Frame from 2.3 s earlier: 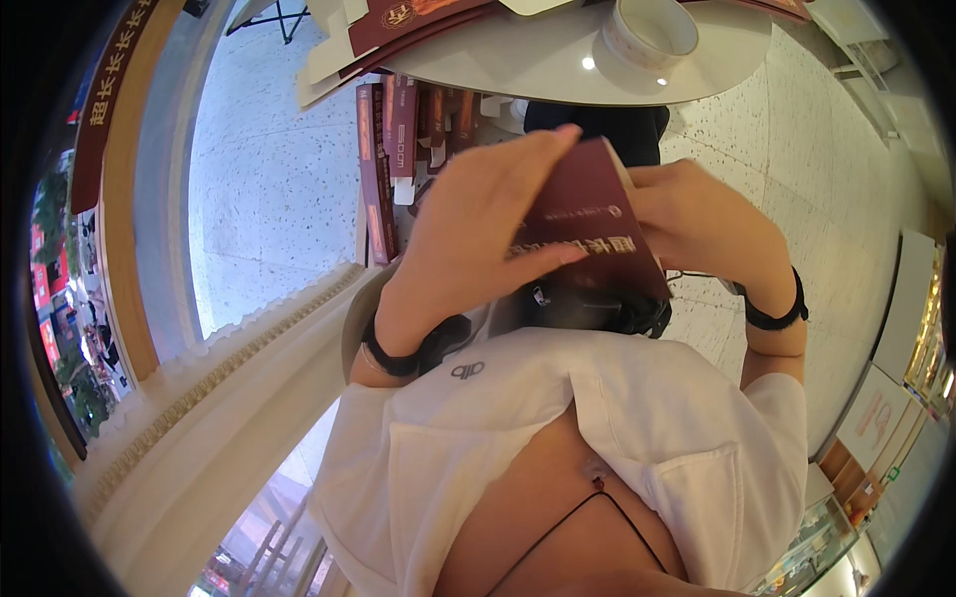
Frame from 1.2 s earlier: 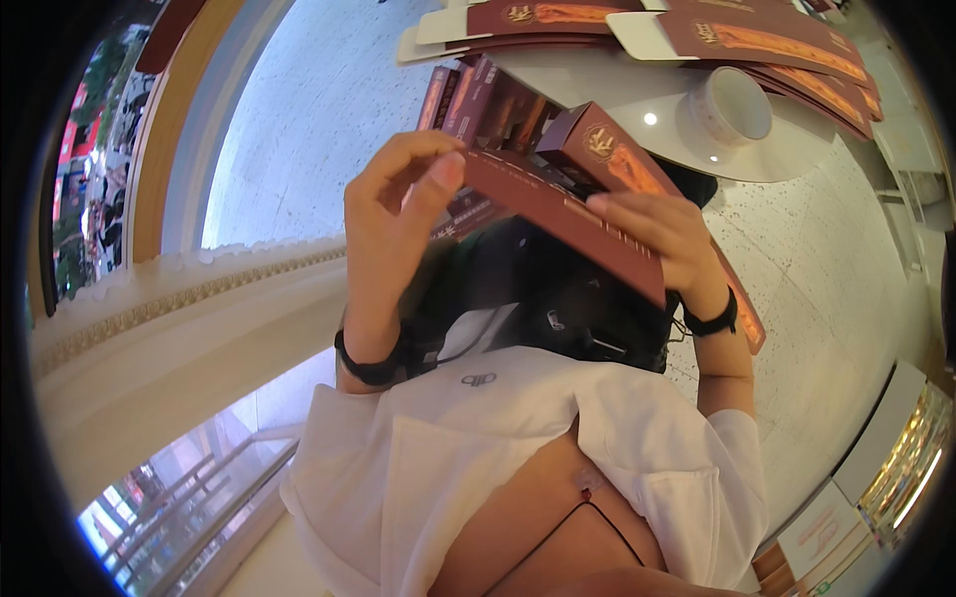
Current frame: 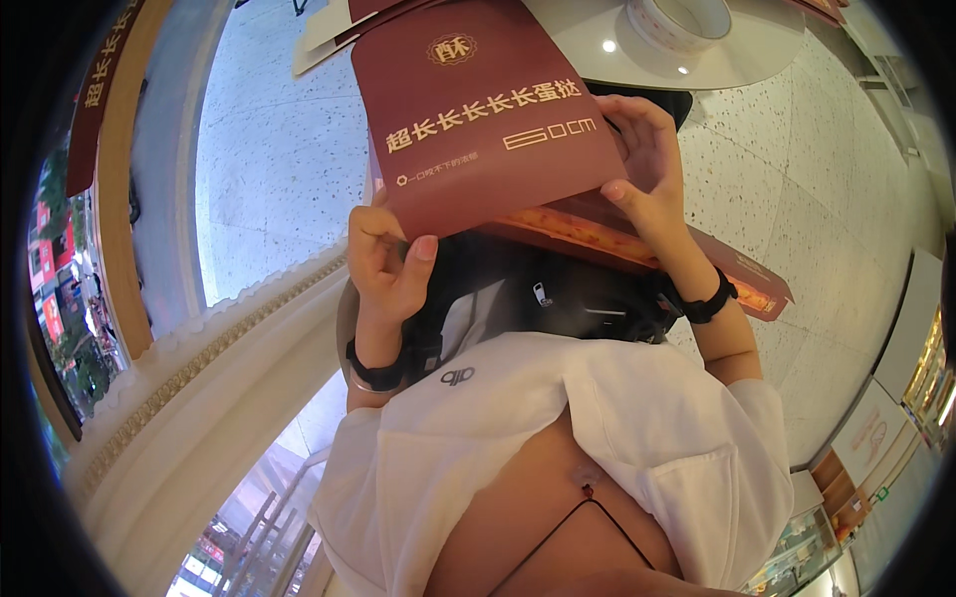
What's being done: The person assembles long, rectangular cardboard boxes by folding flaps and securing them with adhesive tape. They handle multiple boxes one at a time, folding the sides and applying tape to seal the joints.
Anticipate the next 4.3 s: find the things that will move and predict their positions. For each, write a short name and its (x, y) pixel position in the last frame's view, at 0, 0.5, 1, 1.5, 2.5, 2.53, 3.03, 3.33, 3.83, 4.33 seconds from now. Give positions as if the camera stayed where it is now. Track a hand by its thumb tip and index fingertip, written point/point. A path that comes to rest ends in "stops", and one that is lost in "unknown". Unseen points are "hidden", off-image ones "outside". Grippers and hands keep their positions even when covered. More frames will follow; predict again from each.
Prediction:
short maroon cardboard sleeve with rounded flap: (485, 116) (484, 115) (498, 166) (476, 152) (456, 145) (456, 144) (471, 143) (465, 205) (456, 183) (481, 142)
left hand: (428, 240)/(399, 229) (430, 231)/(423, 213) (482, 275)/(462, 225) (450, 242)/(432, 217) (486, 229)/(494, 174) (487, 231)/(497, 174) (437, 266)/(386, 203) (443, 273)/(442, 242) (424, 252)/(401, 202) (426, 213)/(397, 175)
right hand: (598, 193)/(620, 100) (604, 198)/(601, 116) (581, 242)/(576, 211) (547, 216)/(533, 195) (536, 217)/(519, 188) (537, 214)/(522, 188) (566, 179)/(554, 155) (555, 169)/(531, 113) (527, 223)/(502, 168) (584, 131)/(574, 88)

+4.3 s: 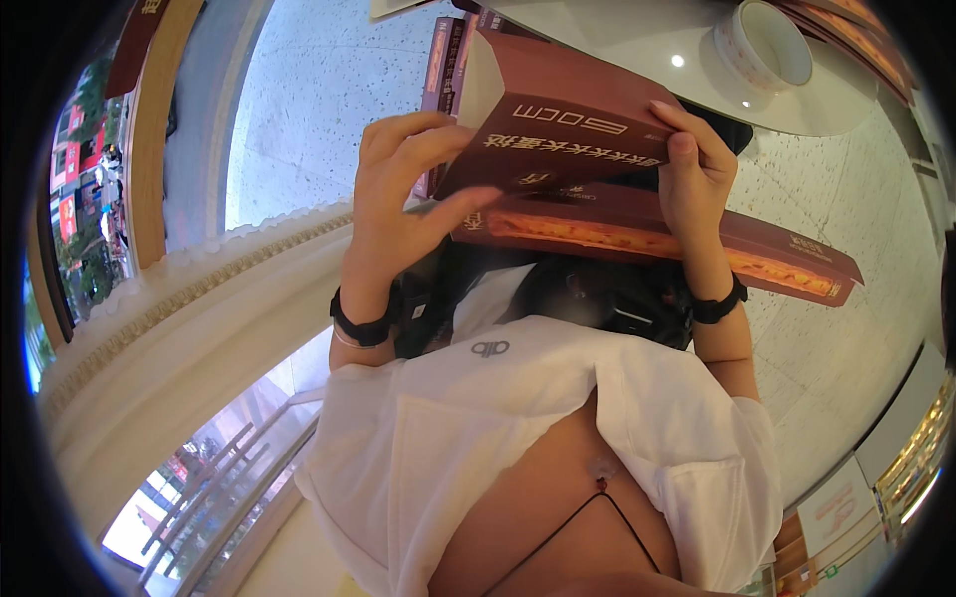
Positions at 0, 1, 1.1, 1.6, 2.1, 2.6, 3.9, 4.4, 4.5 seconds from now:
short maroon cardboard sleeve with rounded flap: (556, 122) (545, 160) (552, 161) (539, 146) (525, 135) (536, 199) (492, 193) (477, 146) (480, 131)
left hand: (483, 179)/(463, 133) (484, 156)/(439, 80) (517, 192)/(467, 63) (499, 196)/(503, 155) (471, 187)/(461, 149) (302, 207)/(399, 180) (445, 165)/(437, 157) (425, 160)/(415, 159) (429, 162)/(419, 161)
right hand: (658, 139)/(656, 95) (605, 189)/(632, 78) (607, 193)/(625, 89) (591, 203)/(588, 170) (668, 142)/(617, 86) (580, 200)/(564, 161) (547, 185)/(522, 149) (541, 199)/(524, 124) (547, 180)/(534, 123)

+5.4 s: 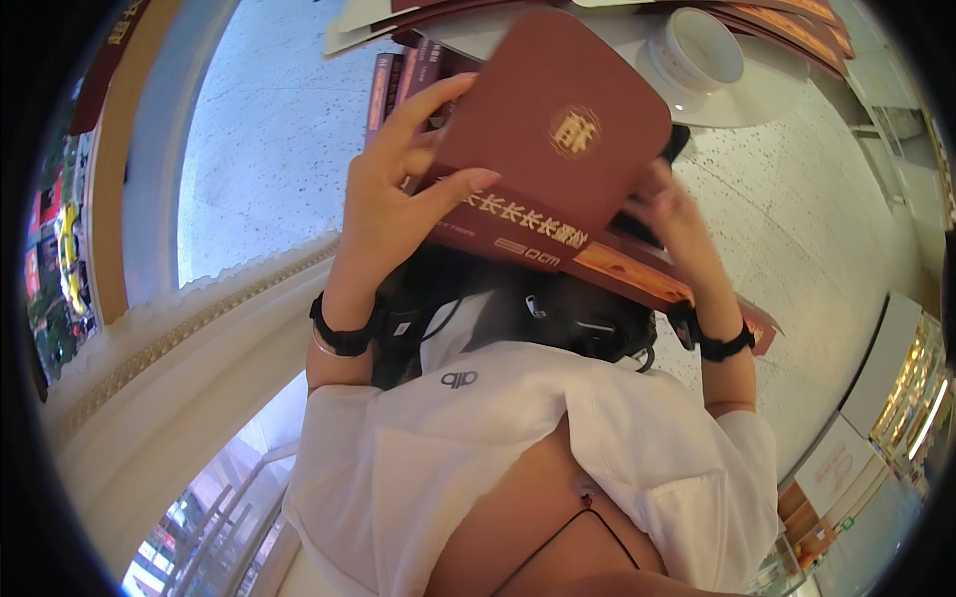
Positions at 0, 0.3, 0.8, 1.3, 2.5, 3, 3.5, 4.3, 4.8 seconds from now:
short maroon cardboard sleeve with rounded flap: (545, 146) (609, 223) (597, 145) (593, 147) (570, 150) (563, 154) (583, 157) (258, 155) (293, 90)
long maroon box with egg tart picture: (627, 272) (627, 272) (627, 272) (627, 272) (627, 272) (627, 272) (627, 272) (562, 238) (545, 217)
left hand: (487, 179)/(467, 80) (538, 237)/(560, 148) (558, 207)/(508, 68) (508, 207)/(516, 59) (507, 216)/(484, 55) (521, 245)/(499, 59) (608, 256)/(549, 68) (184, 220)/(196, 175) (234, 164)/(252, 116)
right hand: (643, 198)/(626, 150) (651, 218)/(653, 191) (670, 188)/(686, 175) (647, 186)/(660, 169) (637, 178)/(645, 168) (622, 193)/(627, 175) (594, 197)/(593, 176) (531, 257)/(500, 184) (622, 241)/(585, 145)

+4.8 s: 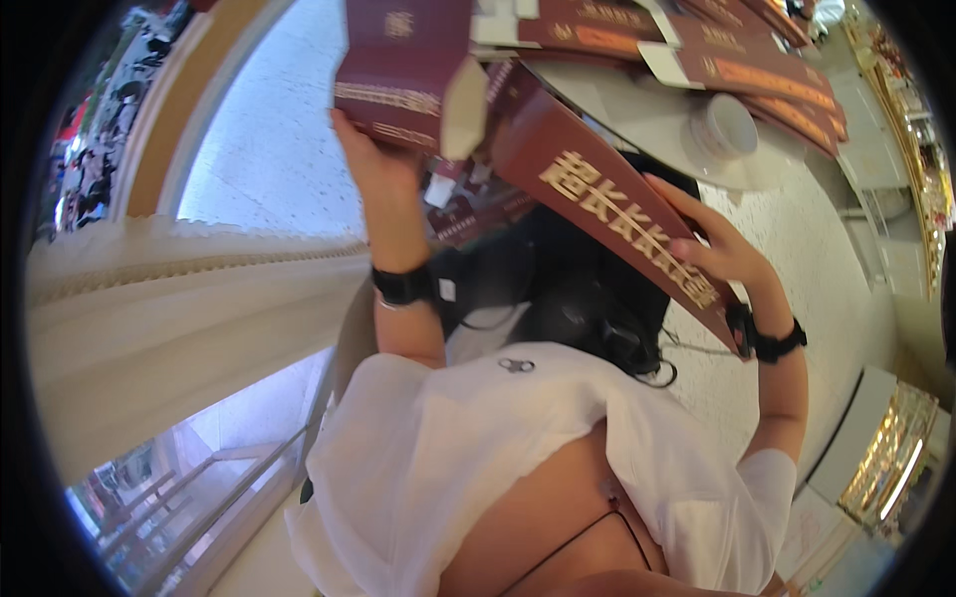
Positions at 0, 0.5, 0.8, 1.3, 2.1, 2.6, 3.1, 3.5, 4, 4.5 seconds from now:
short maroon cardboard sleeve with rounded flap: (406, 72) (424, 34) (414, 22) (397, 65) (462, 66) (478, 75) (473, 60) (417, 118) (435, 109) (488, 319)
long maroon box with egg tart picture: (627, 216) (607, 202) (608, 218) (570, 186) (601, 208) (628, 208) (662, 192) (680, 217) (683, 227) (732, 246)
left hand: (329, 113)/(357, 80) (322, 116)/(391, 60) (319, 121)/(374, 63) (297, 141)/(324, 82) (303, 106)/(344, 48) (348, 97)/(371, 38) (403, 77)/(373, 18) (369, 211)/(362, 125) (396, 153)/(343, 83) (480, 239)/(424, 165)
right hand: (670, 250)/(645, 180) (669, 224)/(662, 156) (653, 230)/(657, 165) (620, 238)/(615, 168) (612, 247)/(608, 162) (591, 239)/(586, 152) (596, 240)/(600, 159) (621, 264)/(609, 193) (623, 270)/(608, 204) (650, 265)/(635, 247)

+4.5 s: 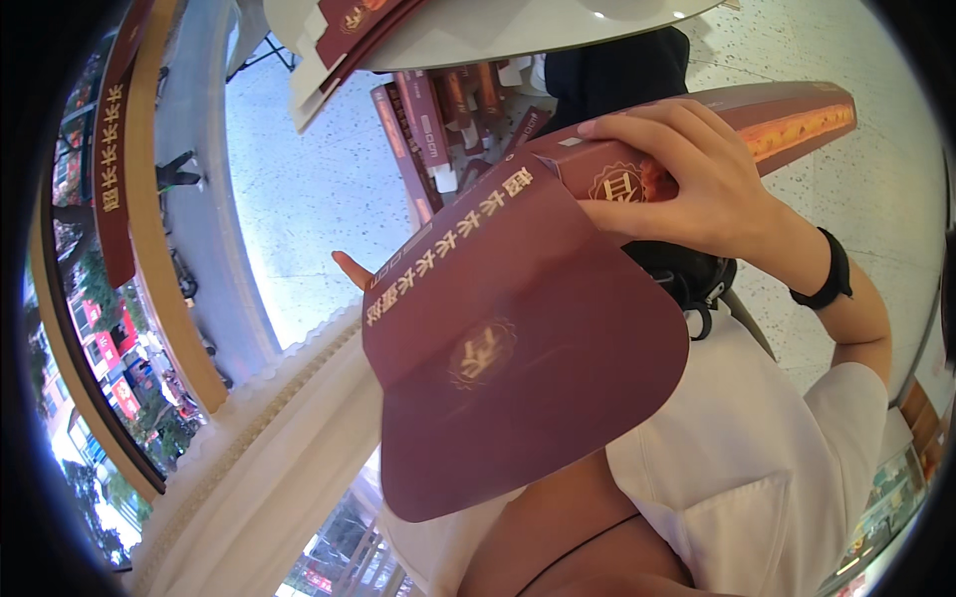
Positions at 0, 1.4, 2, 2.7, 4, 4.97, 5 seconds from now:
short maroon cardboard sleeve with rounded flap: (500, 328) (543, 283) (535, 294) (550, 277) (520, 277) (502, 232) (501, 227)
long maroon box with egg tart picture: (702, 146) (687, 165) (690, 170) (699, 166) (691, 200) (671, 185) (670, 184)
left hand: (447, 261)/(356, 235) (471, 265)/(492, 262) (457, 274)/(476, 244) (489, 267)/(501, 252) (455, 232)/(485, 233) (433, 220)/(456, 207) (430, 219)/(454, 205)
right hand: (629, 195)/(576, 206) (644, 220)/(599, 186) (633, 229)/(586, 191) (653, 241)/(595, 184) (678, 224)/(616, 191) (622, 181)/(598, 153) (621, 177)/(598, 152)

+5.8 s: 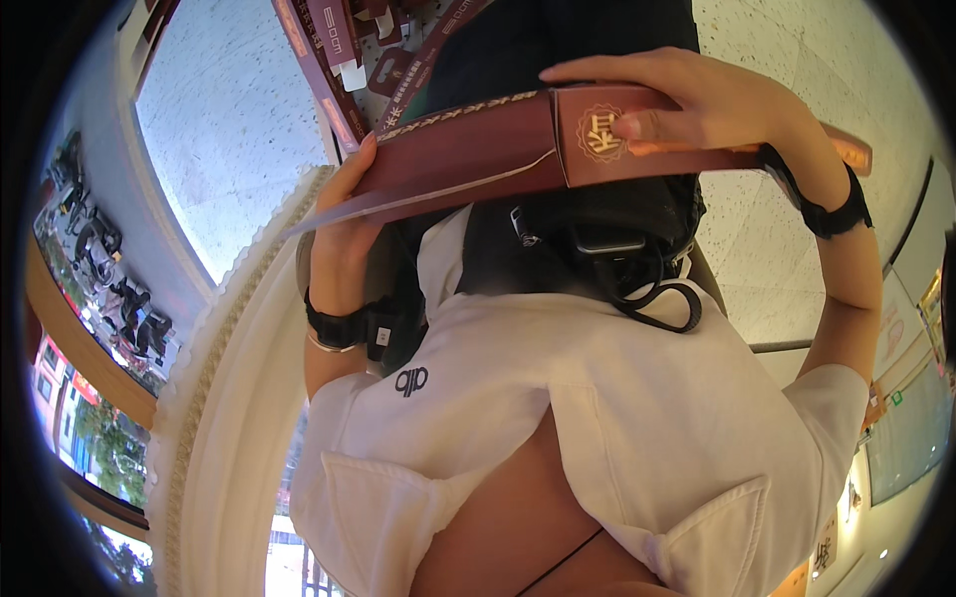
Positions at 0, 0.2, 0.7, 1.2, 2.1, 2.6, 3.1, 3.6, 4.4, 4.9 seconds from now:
short maroon cardboard sleeve with rounded flap: (456, 157) (446, 145) (438, 150) (440, 156) (457, 169) (469, 147) (452, 128) (421, 106) (433, 99) (253, 132)
long maroon box with egg tart picture: (702, 137) (699, 126) (699, 120) (710, 125) (715, 129) (700, 140) (696, 118) (662, 105) (706, 107) (652, 47)
left hand: (358, 142)/(391, 131) (355, 131)/(386, 120) (336, 148)/(379, 125) (337, 156)/(375, 126) (392, 149)/(419, 133) (380, 98)/(417, 96) (349, 94)/(352, 76) (324, 56)/(358, 26) (343, 66)/(396, 53) (140, 209)/(151, 155)
right hand: (622, 142)/(561, 86) (598, 130)/(553, 61) (569, 160)/(531, 54) (562, 165)/(527, 64) (582, 167)/(525, 64) (721, 179)/(671, 94) (753, 147)/(744, 72) (712, 141)/(690, 59) (780, 157)/(796, 104) (720, 102)/(761, 19)

